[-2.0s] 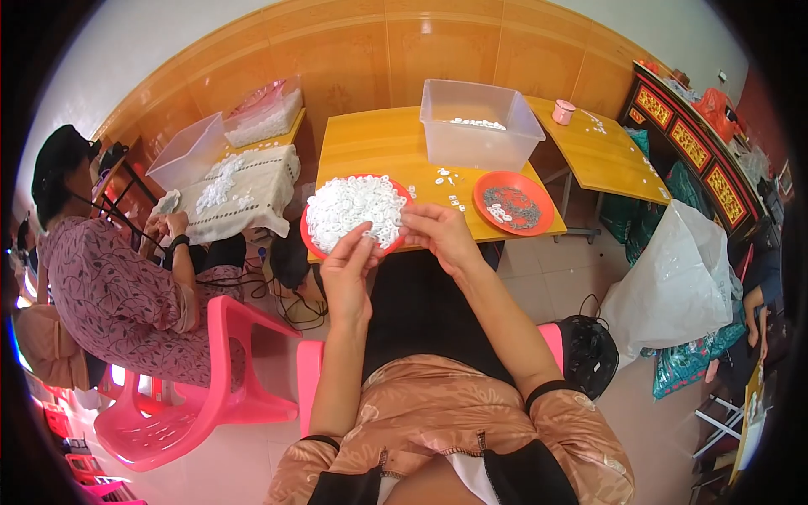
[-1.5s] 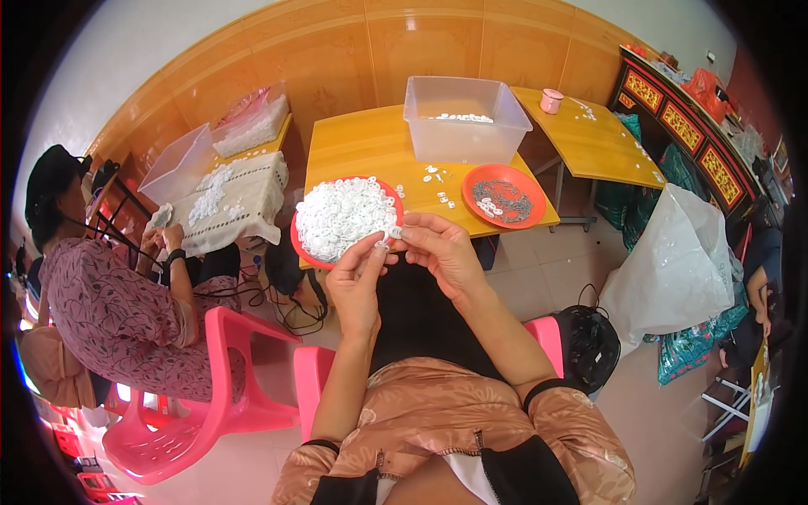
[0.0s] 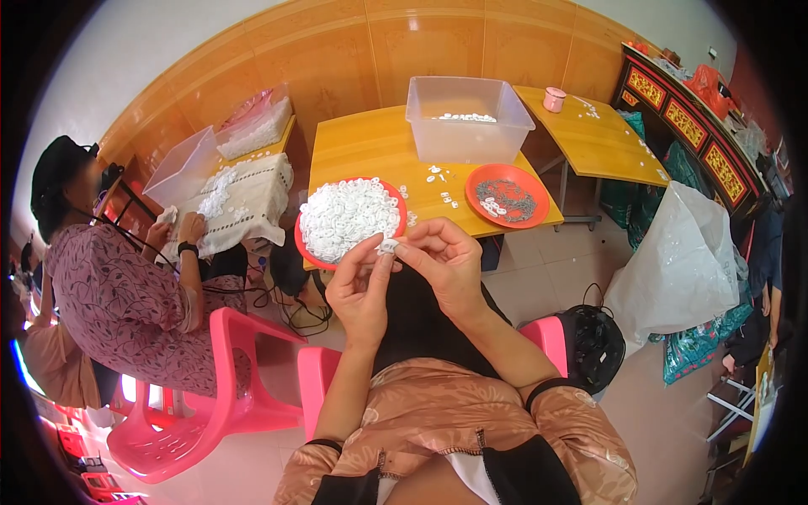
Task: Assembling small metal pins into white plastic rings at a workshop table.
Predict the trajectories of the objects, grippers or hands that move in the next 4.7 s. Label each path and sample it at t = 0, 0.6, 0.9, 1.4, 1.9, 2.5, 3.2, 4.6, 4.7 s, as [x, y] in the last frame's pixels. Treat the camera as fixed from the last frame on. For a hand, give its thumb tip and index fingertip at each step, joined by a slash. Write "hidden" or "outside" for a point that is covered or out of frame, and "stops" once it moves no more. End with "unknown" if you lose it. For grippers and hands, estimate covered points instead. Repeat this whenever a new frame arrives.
white plastic ring housing: [391, 245] [388, 260] [388, 268] [395, 273] [387, 270] [387, 263] [386, 263] [388, 244] [387, 247]
left hand: [392, 257]/[383, 235] [397, 271]/[390, 241] [403, 278]/[397, 251] [409, 289]/[402, 259] [399, 279]/[396, 257] [390, 268]/[391, 247] [376, 266]/[392, 246] [390, 251]/[392, 232] [379, 245]/[379, 221]
right hand: [407, 247]/[414, 237] [410, 261]/[428, 246] [408, 265]/[426, 248] [415, 267]/[429, 253] [408, 267]/[429, 252] [403, 261]/[397, 275] [393, 278]/[400, 259] [407, 237]/[412, 272] [402, 240]/[409, 269]

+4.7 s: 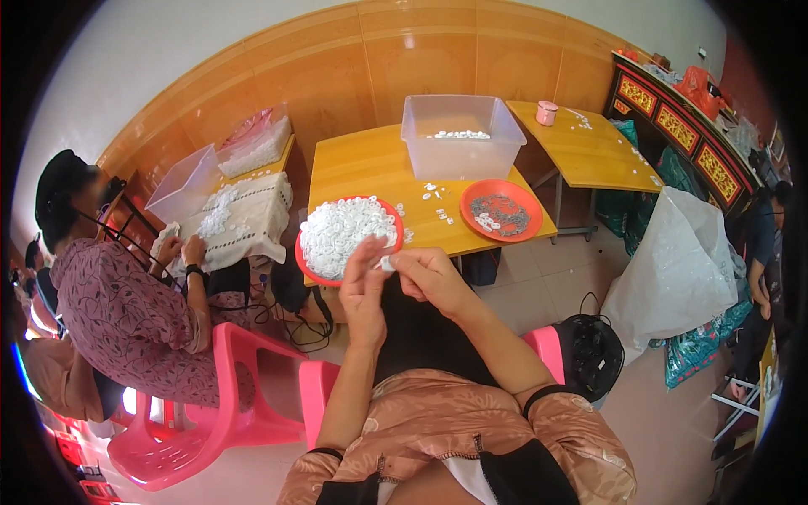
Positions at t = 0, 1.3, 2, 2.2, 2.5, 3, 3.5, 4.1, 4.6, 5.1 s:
small white plastic insert: hidden hidden [401, 267] [376, 260] [322, 252] [304, 256] [300, 256] [297, 254] [298, 254] hidden
left hand: [379, 262]/[378, 240] [329, 257]/[336, 251] [395, 270]/[394, 258] [378, 269]/[376, 252] [324, 260]/[323, 251] [301, 257]/[299, 248] [298, 258]/[296, 250] [294, 257]/[293, 249] [297, 257]/[296, 248] [317, 259]/[318, 256]
right hand: [400, 257]/[407, 285] [448, 254]/[458, 255] [410, 260]/[415, 267] [387, 258]/[393, 262] [374, 239]/[373, 239] [355, 269]/[350, 268] [347, 272]/[342, 267] [350, 261]/[352, 260] stops

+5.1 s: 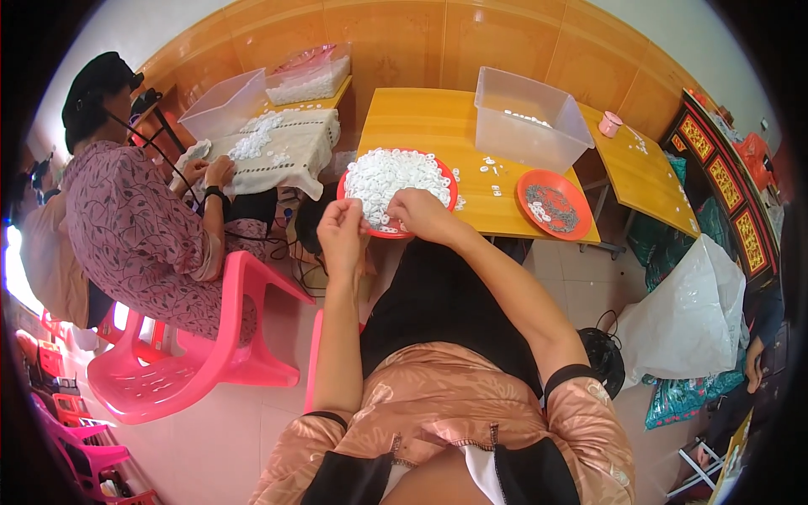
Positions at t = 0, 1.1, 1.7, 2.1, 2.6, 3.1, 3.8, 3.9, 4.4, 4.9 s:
left hand: [362, 203]/[362, 199] [402, 215]/[405, 217] [418, 216]/[424, 218] [421, 214]/[426, 204] stops
right hand: [399, 215]/[400, 215] [481, 204]/[482, 209] [445, 219]/[443, 209] [451, 208]/[450, 205] [447, 214]/[442, 212] [445, 216]/[440, 213] [443, 215]/[437, 212] [443, 215]/[437, 212] [440, 218]/[434, 218] [446, 214]/[442, 207]

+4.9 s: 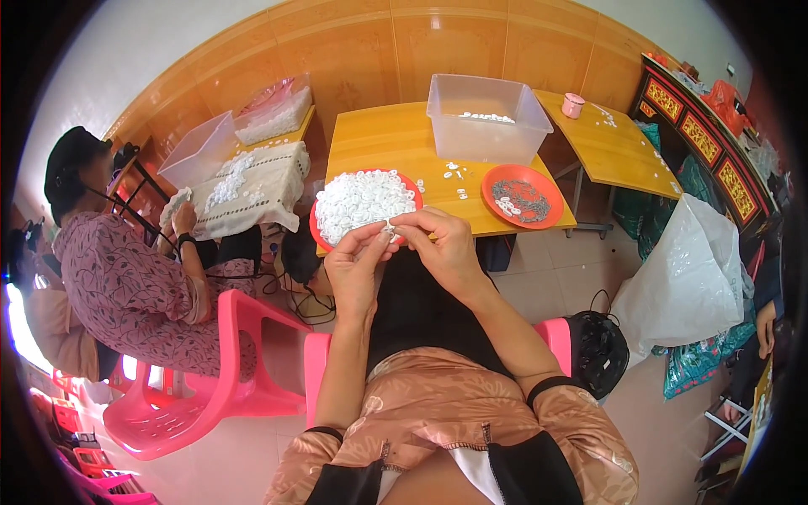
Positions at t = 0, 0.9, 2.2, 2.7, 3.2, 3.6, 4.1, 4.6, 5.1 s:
white plastic ring housing: hidden hidden [409, 221] [409, 228] [411, 229] [412, 236] [412, 246] [408, 242] [397, 239]
right hand: [407, 229]/[402, 222] [407, 216]/[406, 218] [421, 219]/[416, 223] [423, 230]/[415, 236] [425, 232]/[417, 235] [428, 238]/[421, 241] [428, 247]/[424, 258] [421, 243]/[420, 263] [401, 259]/[411, 239]

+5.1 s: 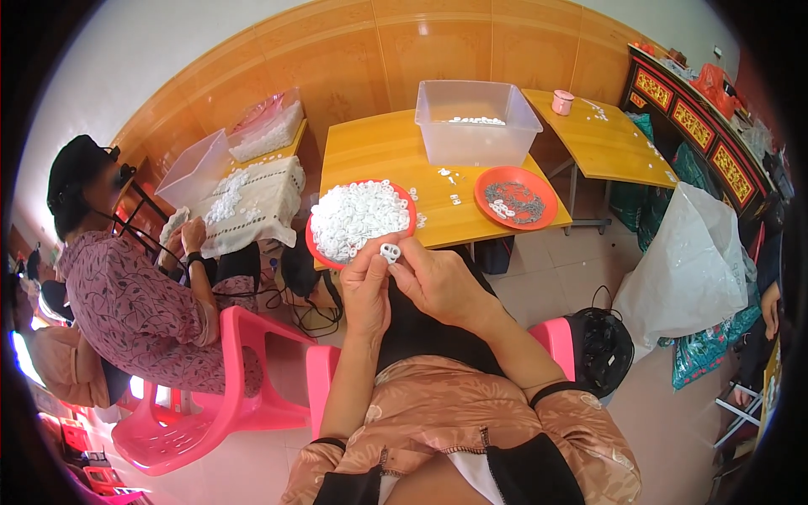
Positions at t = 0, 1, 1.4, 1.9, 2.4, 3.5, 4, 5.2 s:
left hand: [379, 255]/[394, 236] [384, 256]/[406, 240] [375, 251]/[393, 235] [395, 251]/[396, 236] [371, 239]/[374, 229] [418, 327]/[419, 327] [415, 342]/[413, 342] [424, 336]/[425, 334]
right hand: [395, 272]/[403, 252] [398, 269]/[412, 267] [403, 254]/[404, 258] [407, 242]/[404, 264] [428, 152]/[421, 170] [432, 327]/[439, 320] [434, 356]/[442, 353] [436, 273]/[446, 274]

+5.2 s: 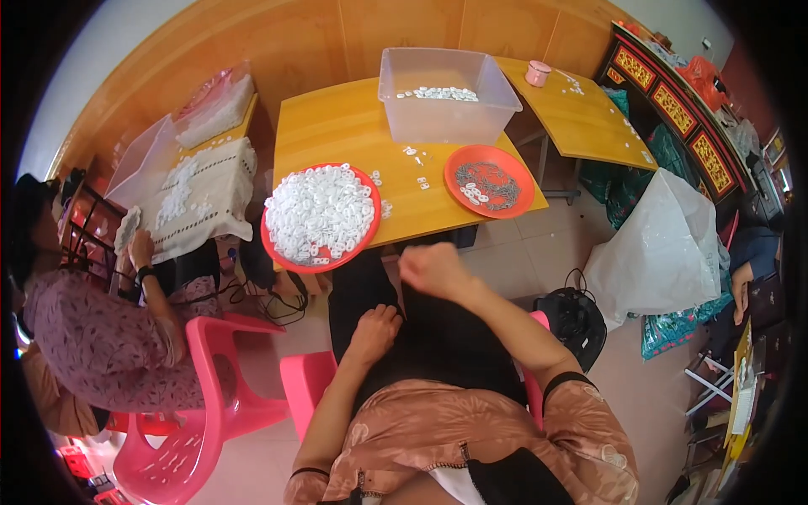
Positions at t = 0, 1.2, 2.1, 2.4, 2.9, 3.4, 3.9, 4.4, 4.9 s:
left hand: [396, 328]/[397, 326] [409, 324]/[413, 316] [384, 269]/[392, 266] [386, 269]/[394, 264] unknown
right hand: [405, 265]/[416, 265] [426, 232]/[430, 216] [422, 205]/[425, 206] [430, 162]/[426, 164] [424, 161]/[420, 162] [417, 156]/[412, 160] [390, 153]/[385, 154] [394, 159]/[389, 160] [398, 157]/[399, 158]

